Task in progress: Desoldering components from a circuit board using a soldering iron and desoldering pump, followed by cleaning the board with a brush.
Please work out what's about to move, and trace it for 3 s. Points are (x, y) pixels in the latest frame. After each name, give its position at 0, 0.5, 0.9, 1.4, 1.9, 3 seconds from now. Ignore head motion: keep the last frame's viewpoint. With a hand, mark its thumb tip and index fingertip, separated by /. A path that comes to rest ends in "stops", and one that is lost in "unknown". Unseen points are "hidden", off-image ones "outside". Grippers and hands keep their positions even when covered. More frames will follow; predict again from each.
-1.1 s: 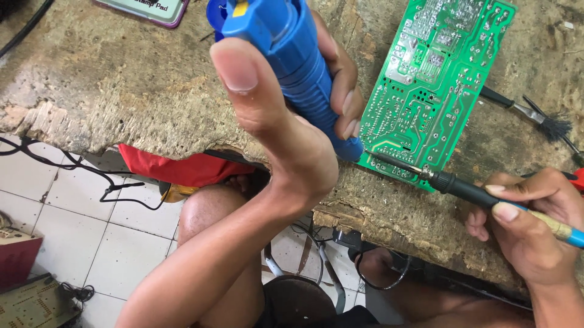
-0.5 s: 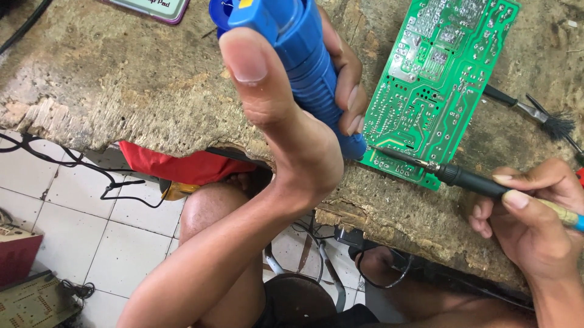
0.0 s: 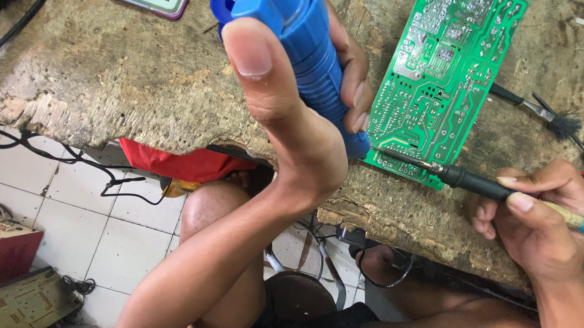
soldering iron with black grip: (484, 187) (482, 186) (479, 203) (489, 199) (481, 198) (484, 201)
left hand: (236, 53)/(344, 52) (232, 57)/(341, 57) (239, 55)/(345, 57) (233, 54)/(340, 53) (229, 52)/(341, 50) (194, 73)/(350, 47)
right hand: (517, 204)/(521, 193) (517, 202)/(518, 191) (499, 215)/(489, 234) (525, 224)/(507, 213) (510, 213)/(491, 222) (507, 218)/(507, 208)

